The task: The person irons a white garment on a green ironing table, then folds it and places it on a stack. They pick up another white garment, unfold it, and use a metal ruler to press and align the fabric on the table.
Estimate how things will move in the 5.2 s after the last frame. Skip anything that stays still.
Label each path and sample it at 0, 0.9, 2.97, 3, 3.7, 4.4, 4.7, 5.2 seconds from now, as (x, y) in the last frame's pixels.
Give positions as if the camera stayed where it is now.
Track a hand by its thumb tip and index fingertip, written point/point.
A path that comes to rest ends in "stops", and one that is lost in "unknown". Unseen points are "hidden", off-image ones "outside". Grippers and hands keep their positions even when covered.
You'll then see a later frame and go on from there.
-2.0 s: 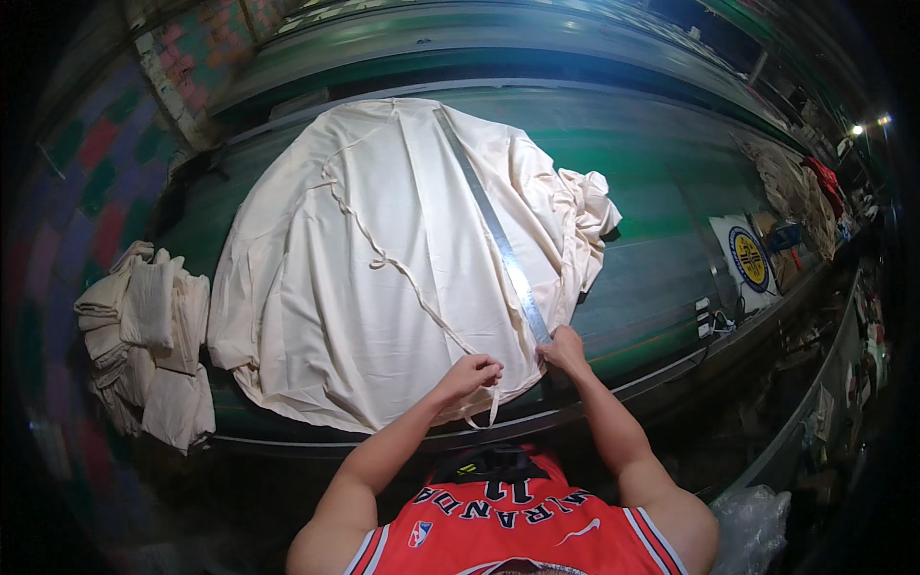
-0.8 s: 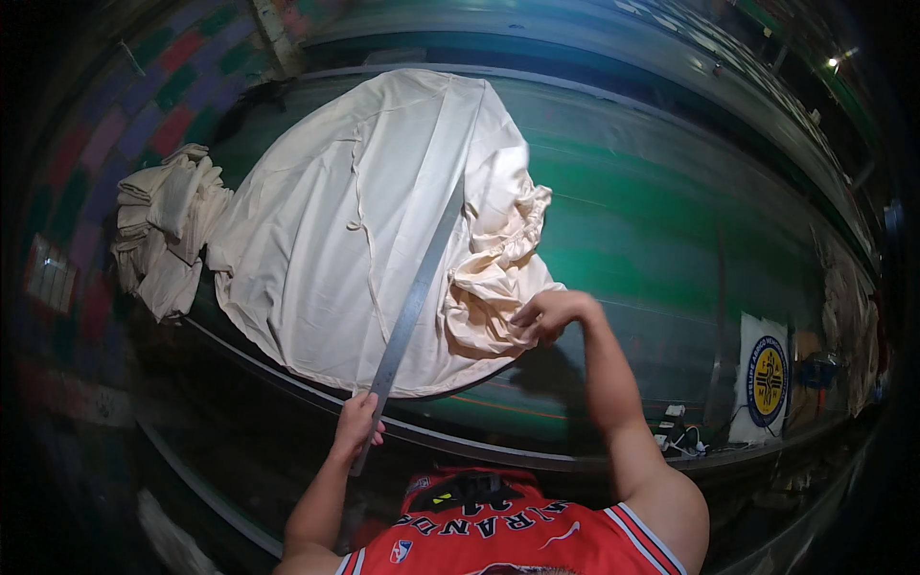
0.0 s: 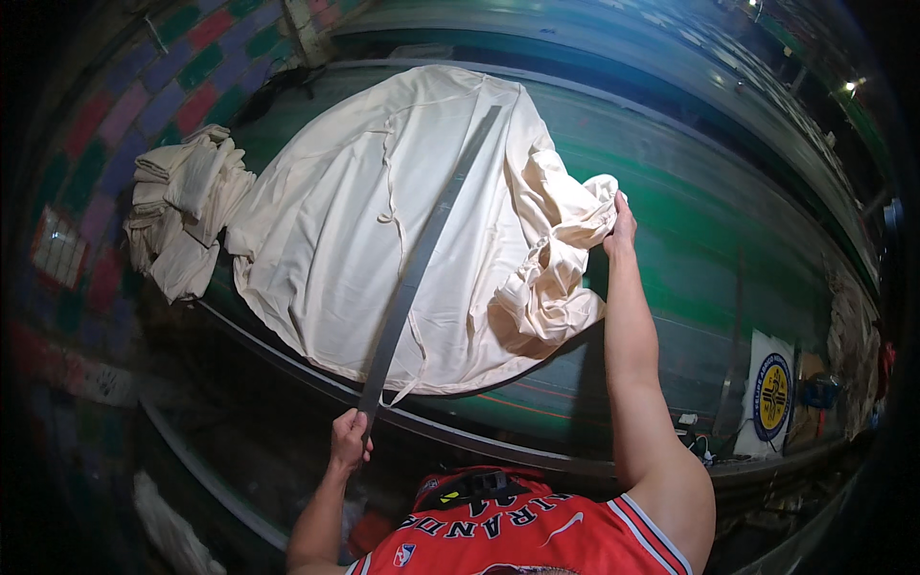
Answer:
white garment with tie strings: (417, 233) (418, 233) (463, 225) (463, 227) (459, 233) (474, 235) (482, 234) (483, 234)
long metal ruler: (417, 266) (447, 284) (505, 231) (505, 231) (516, 248) (534, 252) (558, 242) (550, 252)
left hand: (363, 411)/(368, 428) (396, 384)/(399, 399) (462, 292)/(457, 295) (460, 291)/(456, 294) (480, 306)/(476, 320) (497, 323)/(495, 335) (530, 304)/(528, 317) (516, 327)/(512, 339)
right hand: (611, 199)/(607, 196) (589, 217)/(584, 208) (584, 377)/(587, 373) (582, 393)/(586, 389) (628, 336)/(632, 330) (630, 303)/(633, 279) (645, 320)/(648, 313) (652, 310)/(658, 303)

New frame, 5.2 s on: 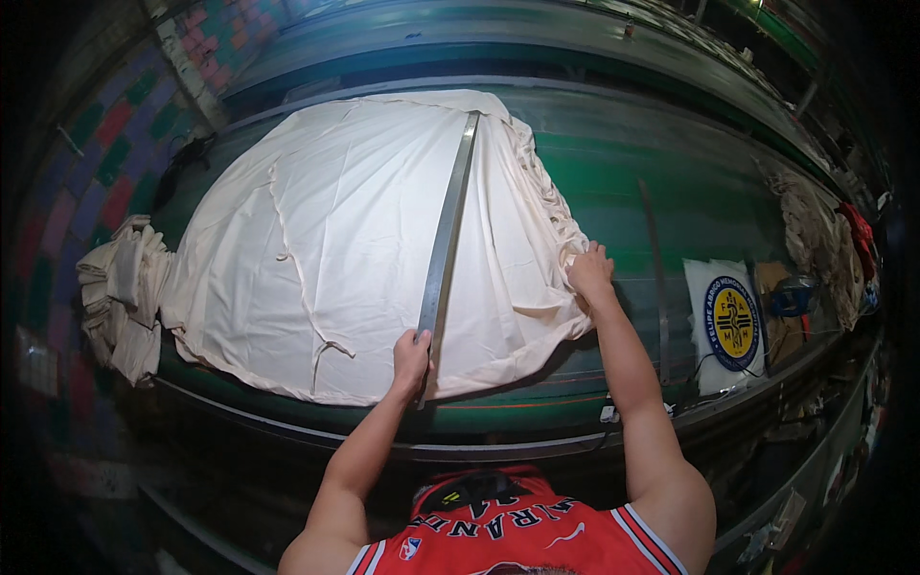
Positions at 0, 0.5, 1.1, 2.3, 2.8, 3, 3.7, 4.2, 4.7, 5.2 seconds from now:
white garment with tie strings: (379, 250) (383, 251) (381, 249) (367, 256) (344, 258) (343, 261) (346, 260) (346, 257) (342, 258) (350, 258)
long metal ruler: (441, 249) (436, 258) (441, 214) (450, 263) (434, 292) (399, 275) (394, 204) (390, 216) (374, 189) (357, 244)
left hand: (427, 332)/(428, 344) (425, 360)/(431, 369) (441, 277)/(446, 293) (431, 379)/(443, 364) (331, 391)/(339, 375) (331, 406)/(338, 402) (344, 416)/(341, 414) (368, 410)/(367, 401) (386, 437)/(394, 433) (335, 286)/(329, 276)
right hand: (576, 275)/(583, 266) (563, 287)/(580, 277) (560, 289)/(575, 280) (445, 368)/(454, 371) (416, 386)/(429, 387) (395, 389)/(408, 388) (397, 274)/(404, 273) (397, 292)/(405, 286) (382, 255)/(389, 253) (365, 336)/(376, 327)

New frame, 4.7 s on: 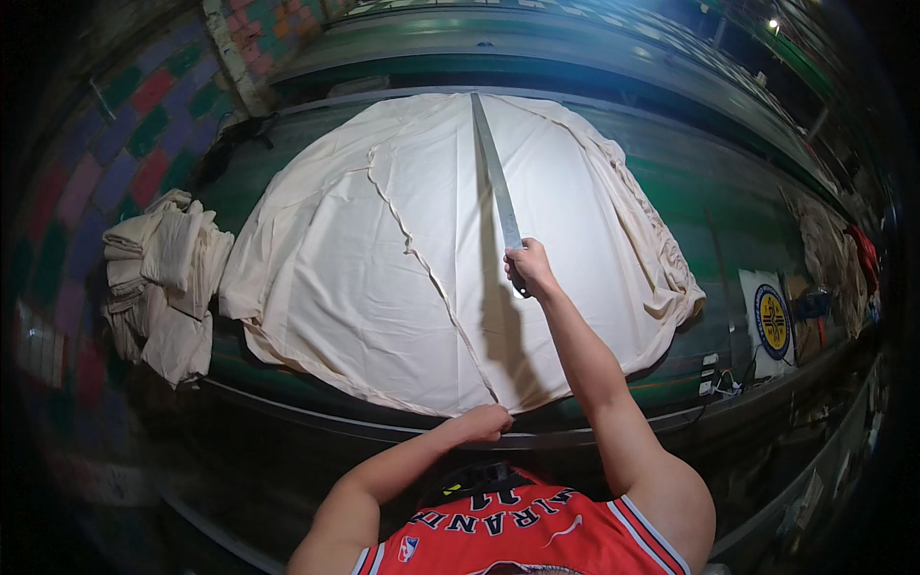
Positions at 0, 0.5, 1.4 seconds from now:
white garment with tie strings: (457, 253) (450, 255) (437, 252)
long metal ruler: (500, 187) (482, 239) (454, 227)
left hand: (496, 434)/(503, 430) (432, 283)/(423, 272) (379, 242)/(383, 237)
right hand: (506, 251)/(510, 250) (493, 331)/(498, 322) (461, 311)/(467, 303)

